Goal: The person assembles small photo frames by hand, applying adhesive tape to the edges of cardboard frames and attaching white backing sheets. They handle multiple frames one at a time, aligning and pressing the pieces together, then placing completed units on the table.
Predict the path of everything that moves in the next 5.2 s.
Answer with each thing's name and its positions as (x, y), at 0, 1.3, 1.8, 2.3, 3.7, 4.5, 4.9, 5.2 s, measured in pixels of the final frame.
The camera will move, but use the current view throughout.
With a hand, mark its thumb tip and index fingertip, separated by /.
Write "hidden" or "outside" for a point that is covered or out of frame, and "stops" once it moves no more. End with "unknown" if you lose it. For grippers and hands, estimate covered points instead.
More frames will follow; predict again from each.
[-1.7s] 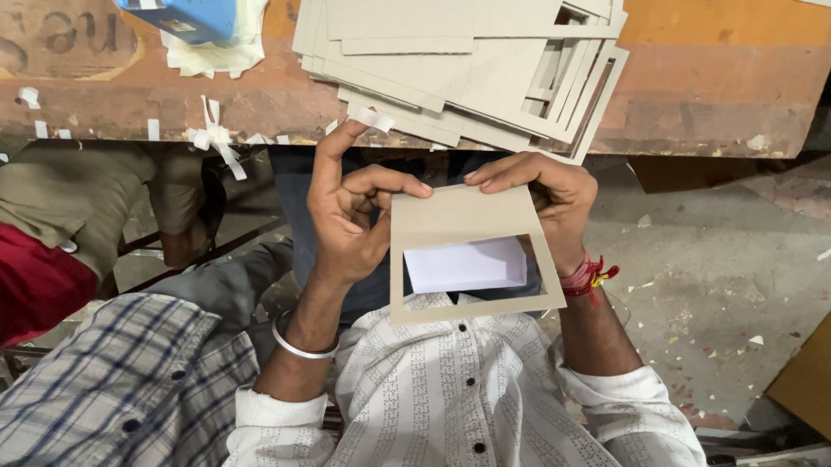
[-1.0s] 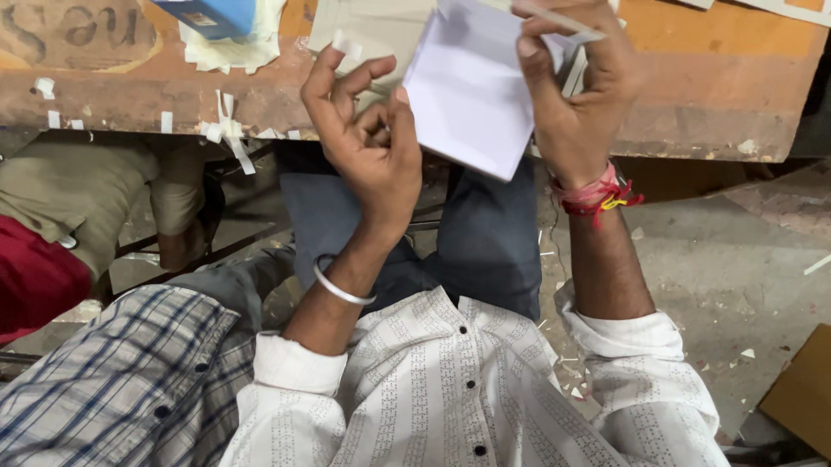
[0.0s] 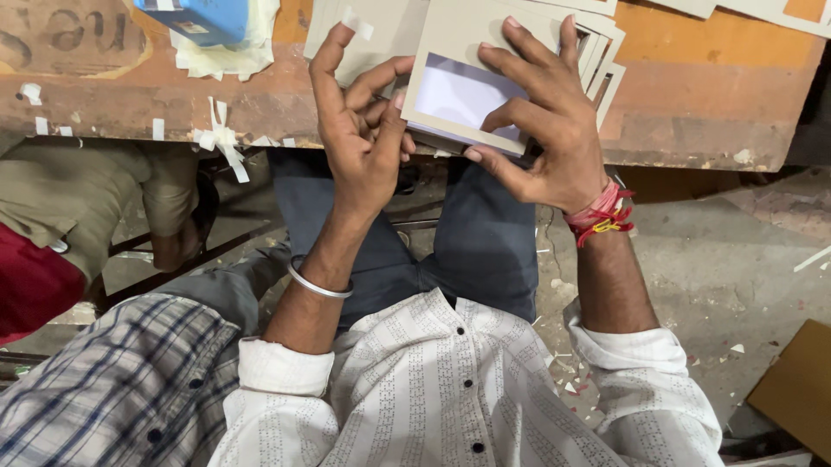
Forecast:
folded cardboard window box: (478, 75) (482, 79) (476, 77) (475, 76) (474, 87) (471, 114) (467, 115) (459, 75)
piece of masking tape: (357, 25) (361, 28) (360, 29) (362, 30) (412, 169) hidden hidden hidden
left hand: (400, 95)/(345, 40) (404, 103)/(343, 41) (407, 103)/(345, 45) (408, 104)/(345, 45) (413, 139)/(411, 164) (402, 165)/(400, 157) (416, 176)/(413, 167) (385, 61)/(334, 9)
right hand: (471, 151)/(493, 135) (476, 150)/(484, 137) (475, 149)/(482, 134) (486, 149)/(485, 48) (482, 151)/(481, 90) (478, 205)/(474, 127) (450, 194)/(461, 129) (451, 185)/(488, 109)

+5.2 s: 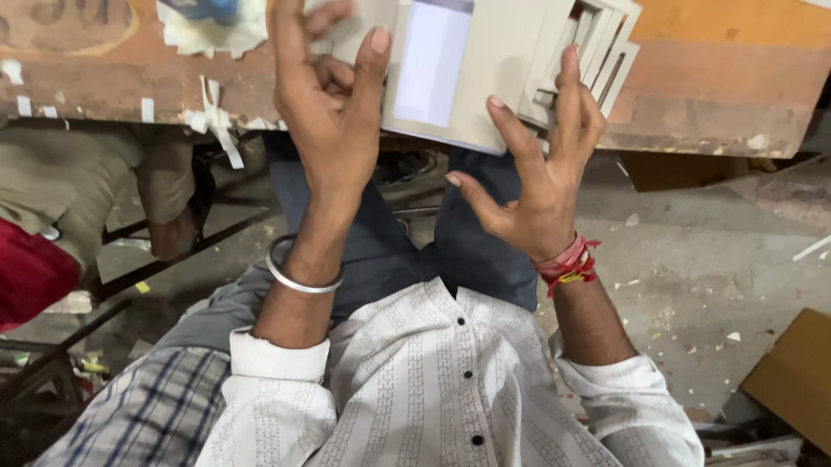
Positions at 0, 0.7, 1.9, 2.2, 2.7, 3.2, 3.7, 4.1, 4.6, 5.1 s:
piece of masking tape: hidden hidden hidden hidden hidden hidden hidden hidden (94, 34) (404, 130)
left hand: (380, 49)/outside (407, 120)/(398, 94) (398, 112)/(414, 95) (400, 111)/(413, 97) (391, 110)/(408, 96) (349, 102)/(346, 85) outside/(116, 21) (80, 8)/(80, 10) (189, 54)/(108, 38) (447, 132)/(403, 125)
right hand: (448, 179)/(487, 101) (456, 141)/(455, 31) (486, 141)/(503, 69) (481, 135)/(499, 69) (483, 140)/(494, 72) (481, 136)/(492, 76) (479, 137)/(496, 77) (474, 134)/(489, 76) stops

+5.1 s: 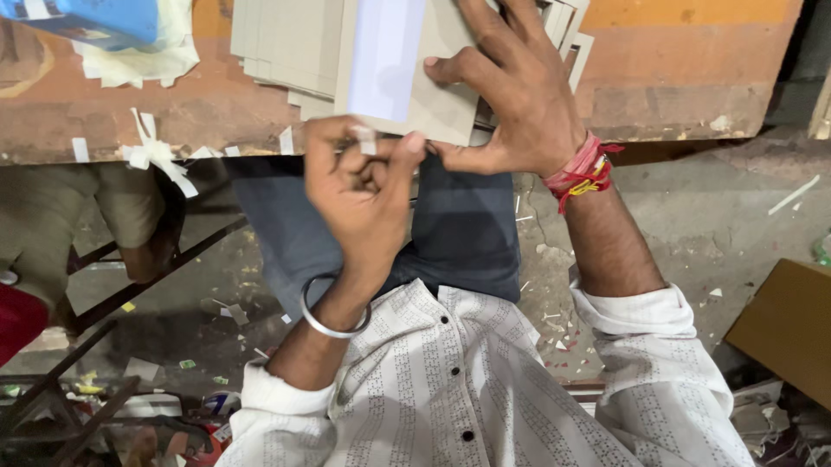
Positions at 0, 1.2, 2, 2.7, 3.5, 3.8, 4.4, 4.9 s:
folded cardboard window box: (413, 62) (363, 113) (481, 20) (481, 20) (481, 20) (481, 20) (412, 111) (431, 31)
piece of masking tape: hidden outside hidden hidden hidden hidden (443, 24) hidden
piece of masking tape: hidden (398, 189) (448, 64) (448, 64) (448, 64) (448, 64) (372, 167) hidden
piece of masking tape: (366, 139) (301, 212) (362, 181) (368, 184) (420, 191) (417, 191) (308, 130) outside
left hand: (412, 136)/(365, 134) (386, 182)/(289, 155) (391, 175)/(363, 178) (391, 177)/(370, 180) (431, 203)/(414, 188) (429, 204)/(411, 184) (401, 161)/(311, 127) (427, 86)/outside
right hand: (446, 135)/(451, 74) (464, 237)/(457, 129) outside outside (448, 117)/(461, 58) (432, 122)/(512, 5) (408, 233)/(476, 188) (409, 212)/(451, 158)

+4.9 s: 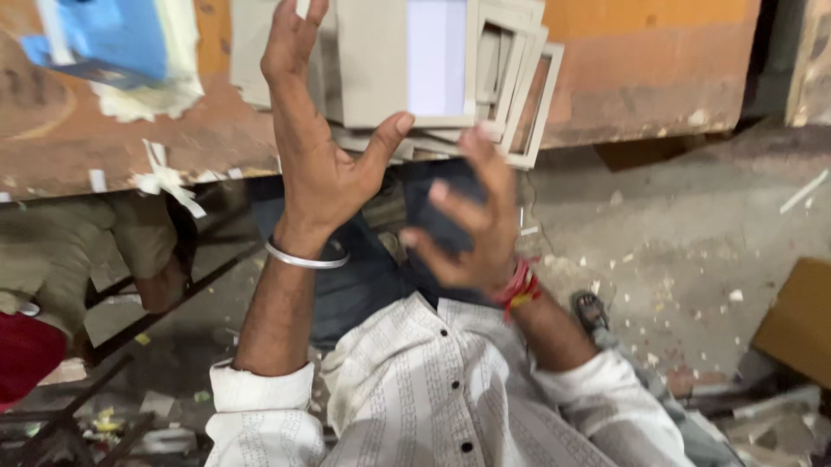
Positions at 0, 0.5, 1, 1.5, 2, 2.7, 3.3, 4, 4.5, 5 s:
folded cardboard window box: (408, 58) (407, 61) (414, 60) (421, 62) (425, 66) (534, 172) (441, 338) (441, 218) (413, 198) (607, 98)
piece of masking tape: hidden hidden hidden outside outside hidden hidden (503, 192) (462, 155) (633, 37)
piece of masking tape: (303, 6) (243, 58) (249, 52) (402, 114) (410, 130) (430, 298) (446, 431) hidden hidden hidden
left hand: (407, 111)/(285, 25) (378, 133)/(267, 61) (363, 133)/(264, 75) (389, 149)/(390, 166) (384, 148)/(387, 181) (383, 226)/(411, 227) (405, 339)/(374, 303) (372, 221)/(387, 217) (367, 238)/(372, 220) (466, 252)/(466, 223)
right hand: (400, 233)/(435, 180) (409, 154)/(393, 28) (420, 136)/(405, 57) (424, 145)/(401, 85) (413, 150)/(395, 77) (593, 198)/(497, 131) (398, 338)/(424, 280) (393, 282)/(405, 259) (392, 262)/(404, 233) (568, 172)/(566, 168)

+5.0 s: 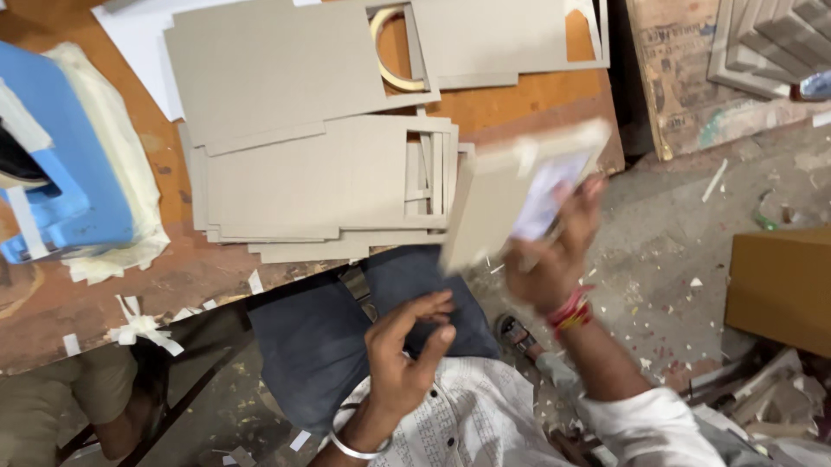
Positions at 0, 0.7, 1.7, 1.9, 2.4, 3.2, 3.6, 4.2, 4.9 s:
folded cardboard window box: (522, 192) (578, 158) stops
cardboard sheet with window cutout: (318, 179) (318, 179) (406, 247) (455, 265) (479, 322) (475, 335) (424, 191) (379, 172) (374, 159)
piece of masking tape: (526, 153) (565, 118) stops
left hand: (447, 328)/(441, 301) (426, 303)/(422, 293) (362, 282)/(366, 264) (404, 300)/(410, 288) (392, 315)/(411, 306) (438, 331)/(439, 327) (387, 291)/(404, 289) (383, 256)/(377, 261) (21, 242)/(45, 219)
right hand: (513, 237)/(511, 236) (424, 245)/(428, 200) (437, 354)/(482, 314) (509, 209)/(541, 161) (564, 285)/(550, 237) (481, 285)/(463, 276) (450, 299)/(417, 238) (377, 267)/(372, 232) (375, 262)/(372, 233)

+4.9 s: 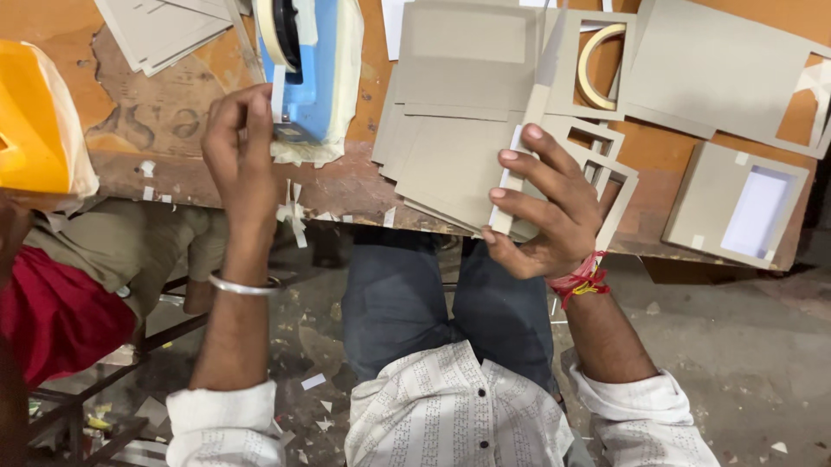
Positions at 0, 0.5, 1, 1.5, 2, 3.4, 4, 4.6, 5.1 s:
cardboard sheet with window cutout: (526, 136) (540, 130) (542, 132) (535, 128) (525, 141) (532, 143) (516, 171) (521, 169) (499, 238)
piece of masking tape: (278, 93) (251, 163) (154, 50) (222, 139) (423, 156) (479, 148) (433, 202) hidden hidden
piece of masking tape: hidden hidden (266, 78) (299, 151) (497, 231) (529, 208) (535, 198) hidden hidden
left hand: (261, 98)/(274, 93) (269, 153)/(259, 156) (269, 101)/(175, 55) (306, 164)/(225, 144) (493, 229)/(417, 151) (508, 211)/(467, 146) (474, 246)/(427, 208) (508, 274)/(494, 255) (516, 288)/(516, 272)
right hand: (489, 221)/(501, 192) (502, 230)/(529, 195) (503, 223)/(529, 188) (497, 223)/(521, 187) (484, 225)/(502, 184) (505, 229)/(520, 172) (496, 201)/(537, 168) (599, 244)/(571, 187) (519, 192)/(525, 174)

